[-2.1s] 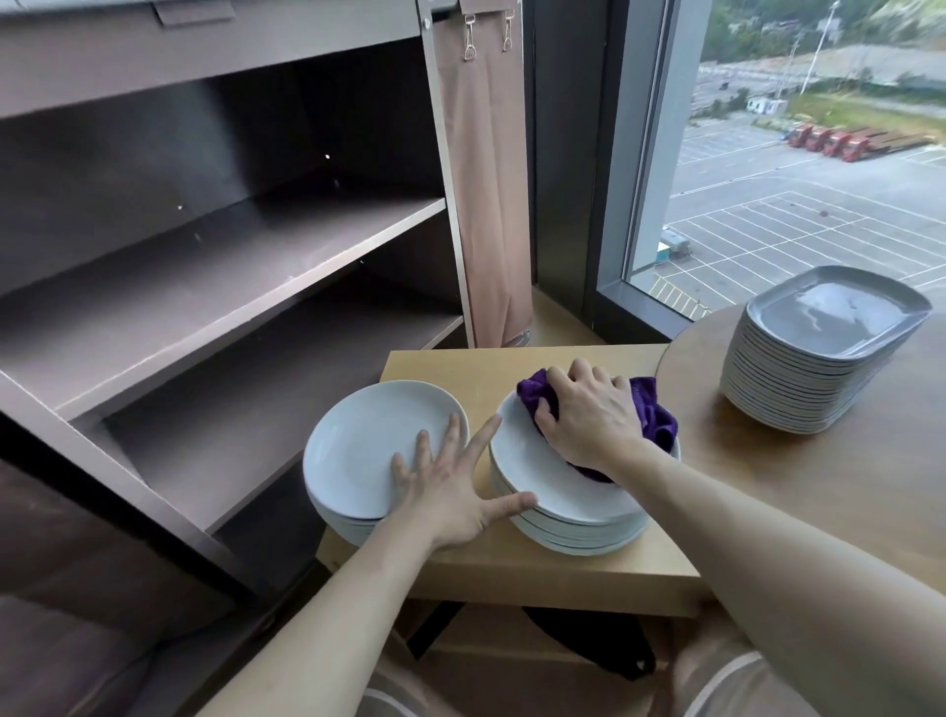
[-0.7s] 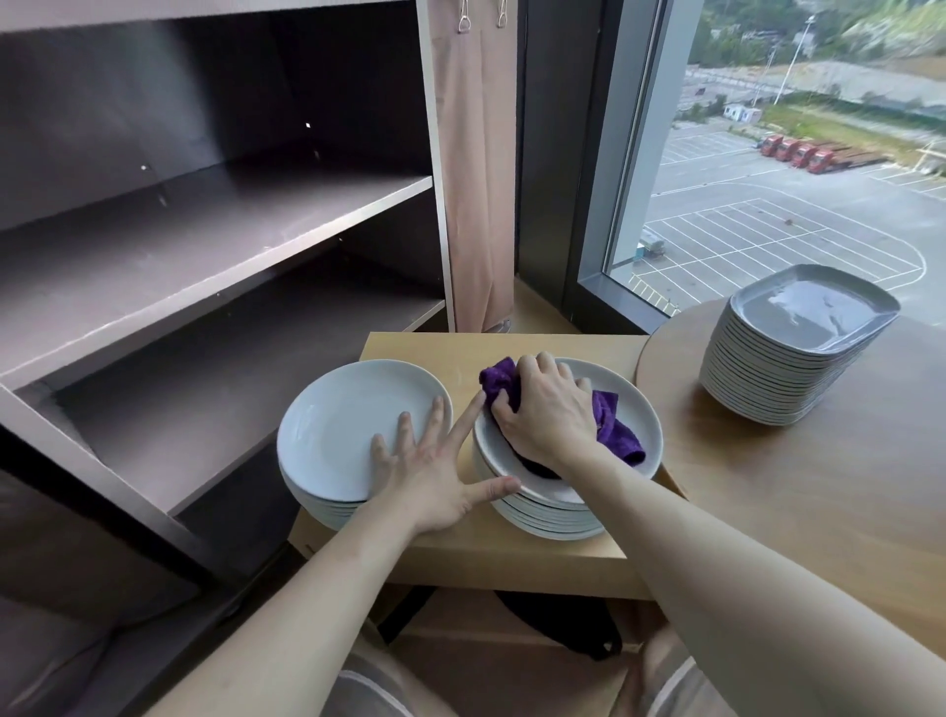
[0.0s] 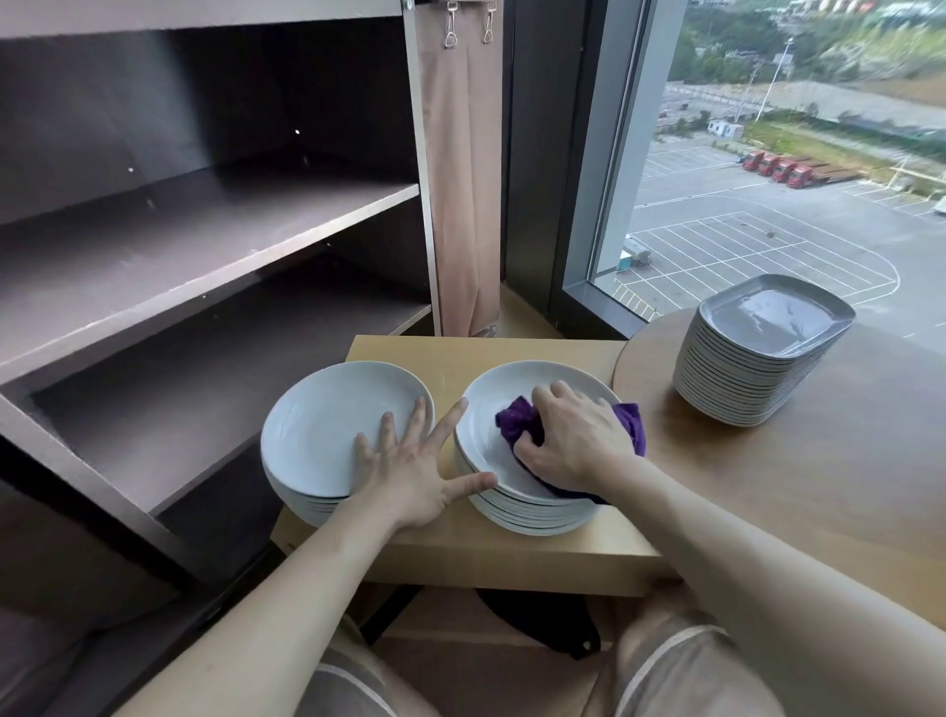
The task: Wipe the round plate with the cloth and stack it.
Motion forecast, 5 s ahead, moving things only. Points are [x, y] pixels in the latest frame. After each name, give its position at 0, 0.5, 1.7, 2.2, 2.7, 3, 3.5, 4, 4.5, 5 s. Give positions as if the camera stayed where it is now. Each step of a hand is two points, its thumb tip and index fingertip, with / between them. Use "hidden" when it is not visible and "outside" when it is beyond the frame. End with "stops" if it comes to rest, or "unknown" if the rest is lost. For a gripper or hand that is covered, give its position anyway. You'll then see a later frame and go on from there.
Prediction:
purple cloth: [571, 441] [541, 436] [570, 446] [568, 439] [614, 444] [624, 444] [586, 463] [574, 465] [576, 472] [570, 485]
round white plate: [542, 430] [542, 430] [542, 430] [546, 433] [540, 433] [535, 419] [392, 386] [353, 421] stops
left hand: [496, 474]/[462, 396] [496, 475]/[454, 393] [496, 472]/[462, 399] [473, 479]/[474, 493] [434, 470]/[452, 493] [452, 416]/[464, 445] [302, 449]/[330, 449] [307, 481]/[312, 483] [389, 517]/[364, 453] [504, 486]/[462, 396]
right hand: [520, 431]/[547, 427] [474, 425]/[501, 422] [515, 464]/[537, 431] [515, 456]/[546, 429] [582, 445]/[613, 420] [592, 442]/[626, 420] [548, 472]/[581, 431] [541, 475]/[571, 443] [546, 467]/[566, 446] [530, 474]/[524, 453]

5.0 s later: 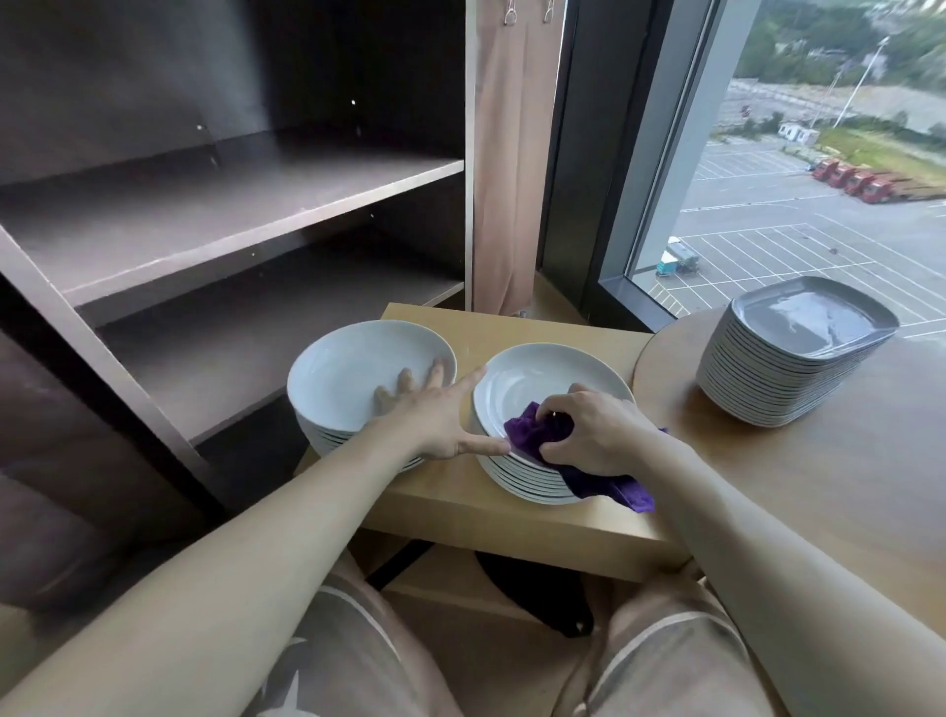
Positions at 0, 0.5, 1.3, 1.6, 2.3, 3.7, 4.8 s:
purple cloth: [576, 458] [551, 415] [600, 449] [559, 447] [595, 387] [574, 389] [563, 435]
right hand: [539, 443]/[536, 424] [494, 405]/[502, 381] [551, 436]/[558, 424] [507, 405]/[519, 426] [531, 358]/[544, 358] [504, 366]/[521, 366] [505, 400]/[520, 414]

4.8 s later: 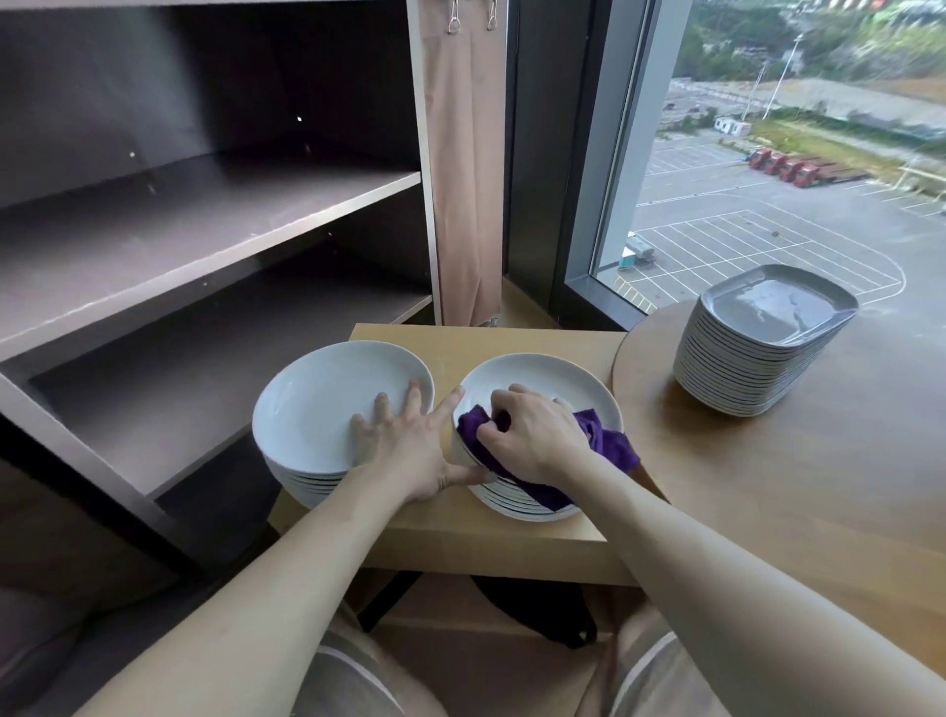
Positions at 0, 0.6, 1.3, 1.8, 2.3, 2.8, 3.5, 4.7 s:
purple cloth: [551, 449] [555, 404] [579, 449] [548, 434] [578, 424] [569, 433] [618, 465] [581, 486]
round white plate: [537, 420] [537, 420] [537, 420] [537, 420] [537, 420] [537, 420] [536, 417] [384, 351]
left hand: [496, 473]/[461, 382] [498, 473]/[463, 379] [496, 473]/[457, 382] [497, 474]/[458, 383] [497, 477]/[457, 383] [482, 485]/[477, 438] [465, 451]/[481, 462] [340, 402]/[361, 401]
right hand: [488, 419]/[505, 431] [493, 371]/[507, 377] [528, 423]/[546, 423] [475, 411]/[500, 409] [519, 389]/[535, 390] [502, 433]/[536, 415] [582, 444]/[613, 431] [549, 458]/[580, 447]

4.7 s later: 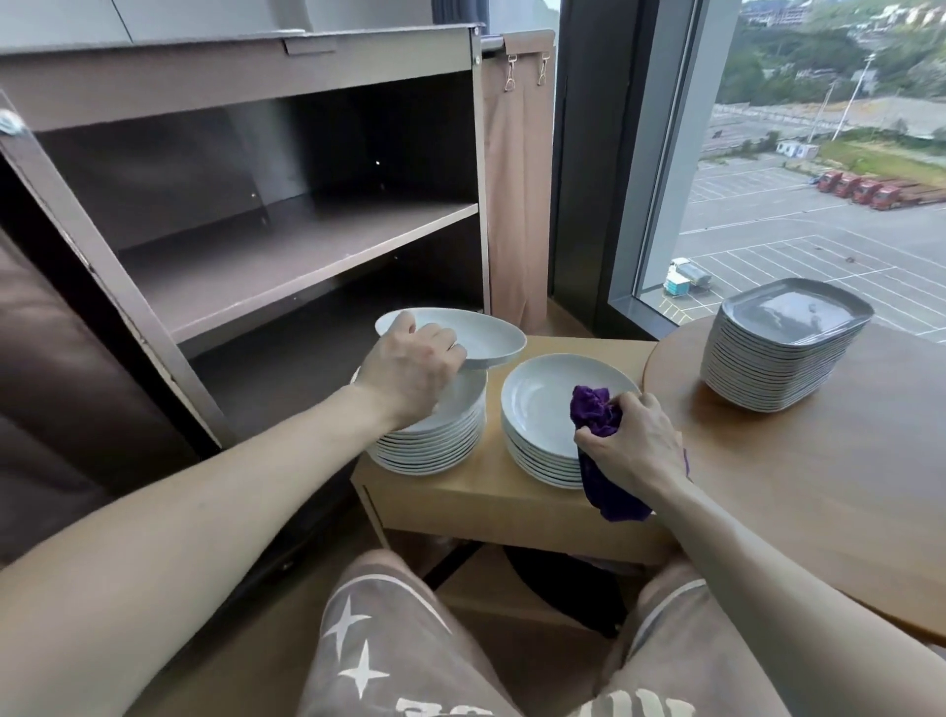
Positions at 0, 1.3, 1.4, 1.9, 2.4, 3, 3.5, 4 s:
purple cloth: [606, 451] [599, 449] [583, 442] [595, 395] [617, 427] [569, 414] [616, 380] [614, 440]
round white plate: [451, 337] [416, 382] stops
left hand: [420, 370]/[434, 372] [536, 433]/[507, 367] [536, 434]/[505, 367] [533, 438]/[508, 372] [533, 435]/[506, 371] [533, 444]/[507, 371] stops
right hand: [579, 427]/[606, 421] [558, 429]/[553, 417] [539, 426]/[535, 415] [546, 378]/[554, 371] [571, 395]/[589, 412] [517, 394]/[527, 390] [574, 376]/[585, 369] [573, 422]/[586, 424]

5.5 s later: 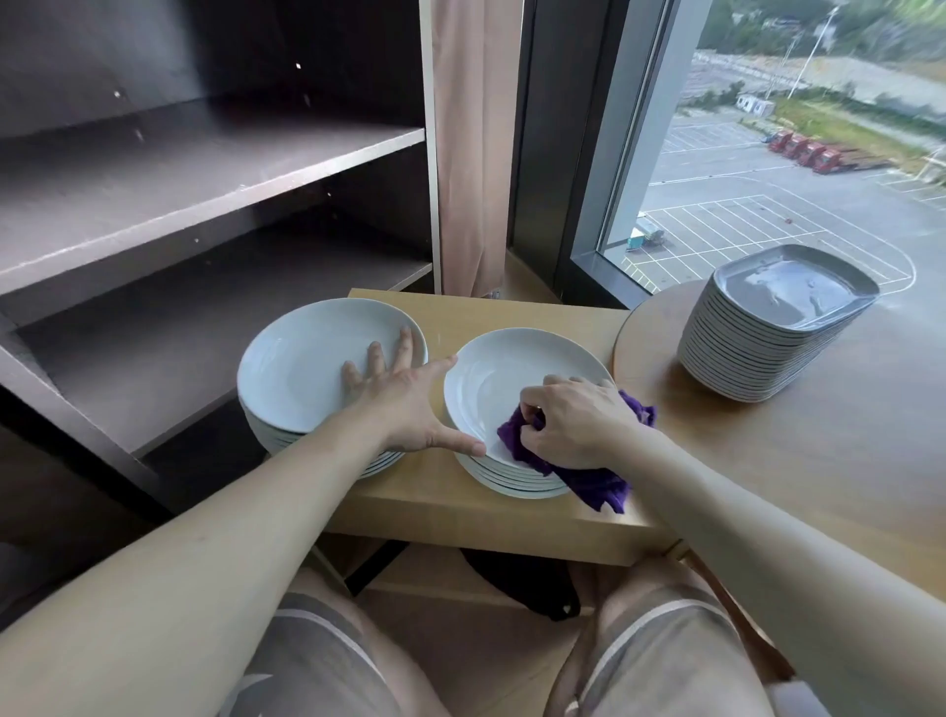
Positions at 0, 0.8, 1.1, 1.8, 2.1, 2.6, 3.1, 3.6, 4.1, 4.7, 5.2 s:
purple cloth: [576, 448] [558, 384] [600, 376] [546, 421] [557, 386] [595, 423] [585, 429] [605, 434] [612, 456] [586, 485] [576, 477]
round white plate: [529, 398] [529, 398] [529, 398] [529, 398] [529, 398] [529, 398] [527, 400] [530, 399] [517, 381] [489, 323] [346, 351]
left hand: [485, 451]/[452, 349] [487, 450]/[455, 350] [486, 452]/[453, 351] [484, 451]/[453, 351] [484, 452]/[454, 351] [488, 450]/[451, 344] [459, 453]/[467, 459] [447, 464]/[453, 472] [459, 388]/[476, 400] [395, 347]/[414, 379] [313, 406]/[340, 395]
right hand: [525, 421]/[537, 425] [479, 354]/[500, 352] [539, 353]/[550, 345] [475, 400]/[496, 395] [493, 350]/[512, 352] [542, 378]/[561, 386] [524, 417]/[549, 396] [548, 407]/[578, 390] [573, 416]/[602, 407] [560, 429]/[586, 431] [549, 426]/[573, 421]

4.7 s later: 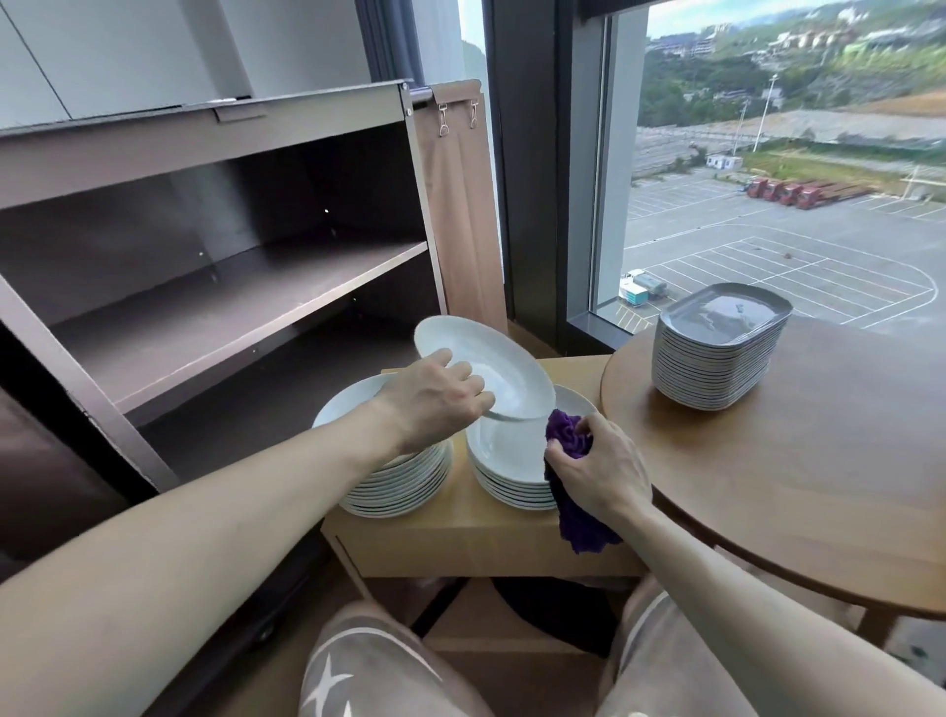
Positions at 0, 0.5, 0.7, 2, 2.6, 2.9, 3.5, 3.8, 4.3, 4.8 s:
purple cloth: [576, 480] [570, 477] [568, 479] [582, 455] [561, 445] [543, 444] [591, 427] [573, 460] [541, 455] [568, 418]
round white plate: [485, 368] [389, 404] [383, 411] [377, 418] stops
left hand: [423, 393]/[438, 414] [370, 446]/[387, 436] [380, 440]/[384, 434] [452, 477]/[416, 409] [494, 471]/[471, 415] [494, 471]/[472, 422] stops
right hand: [549, 439]/[571, 440] [542, 439]/[561, 436] [540, 444]/[560, 440] [542, 439]/[561, 430] [520, 451]/[511, 443] [486, 445]/[484, 434] [546, 412]/[556, 412] [536, 452]/[538, 449] [488, 442]/[487, 436] [514, 400]/[524, 390]

